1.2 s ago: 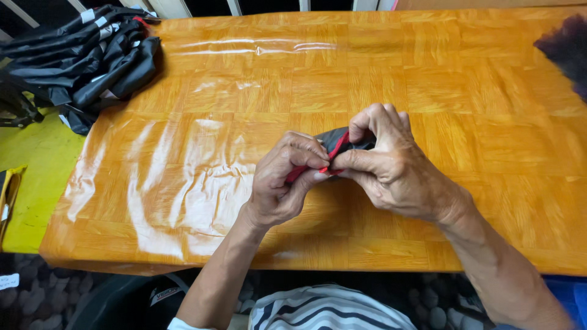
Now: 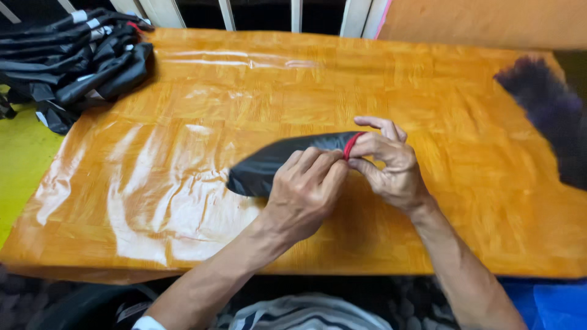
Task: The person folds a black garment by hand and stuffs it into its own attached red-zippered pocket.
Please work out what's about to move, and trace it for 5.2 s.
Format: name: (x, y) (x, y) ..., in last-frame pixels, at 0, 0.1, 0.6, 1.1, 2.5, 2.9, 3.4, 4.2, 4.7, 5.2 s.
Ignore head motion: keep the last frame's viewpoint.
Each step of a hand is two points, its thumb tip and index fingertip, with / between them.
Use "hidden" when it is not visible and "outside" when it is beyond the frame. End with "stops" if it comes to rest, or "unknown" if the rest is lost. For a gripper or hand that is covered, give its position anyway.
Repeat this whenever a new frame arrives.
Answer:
black garment pouch with red zipper: (290, 165) (285, 167) (289, 171) (289, 169) (303, 134) (320, 123) (320, 133) (317, 146) (318, 144) (307, 136)
left hand: (341, 170)/(343, 176) (345, 193)/(344, 186) (335, 181)/(335, 147) (335, 213)/(328, 147) (284, 122)/(243, 117) (312, 104)/(302, 106) (305, 94)/(301, 107) (318, 108)/(302, 110) (300, 106)/(303, 119) (296, 90)/(289, 108)
right hand: (345, 162)/(348, 162) (344, 173)/(344, 176) (333, 200)/(333, 188) (338, 194)/(340, 194) (300, 135)/(311, 135) (318, 112)/(324, 103) (323, 105)/(328, 104) (311, 115)/(325, 113) (325, 111)/(329, 113) (305, 133)/(313, 126)

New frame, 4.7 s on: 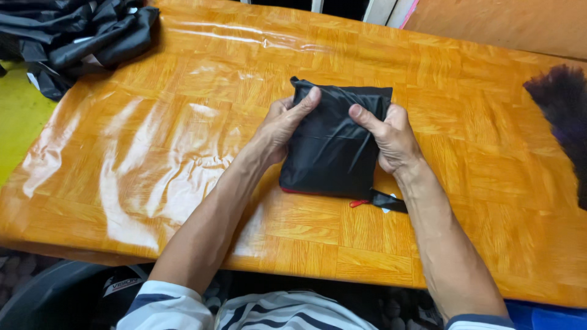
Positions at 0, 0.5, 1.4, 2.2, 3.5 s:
black garment pouch with red zipper: (335, 140) (324, 131) (337, 116) (340, 138) (358, 64)
left hand: (320, 97)/(320, 111) (317, 79)/(306, 98) (329, 101)/(328, 103) (335, 92)/(326, 114) (342, 80)/(335, 82)
right hand: (347, 106)/(351, 108) (323, 128)/(331, 120) (369, 95)/(367, 93) (373, 84)/(355, 110) (376, 102)/(365, 88)

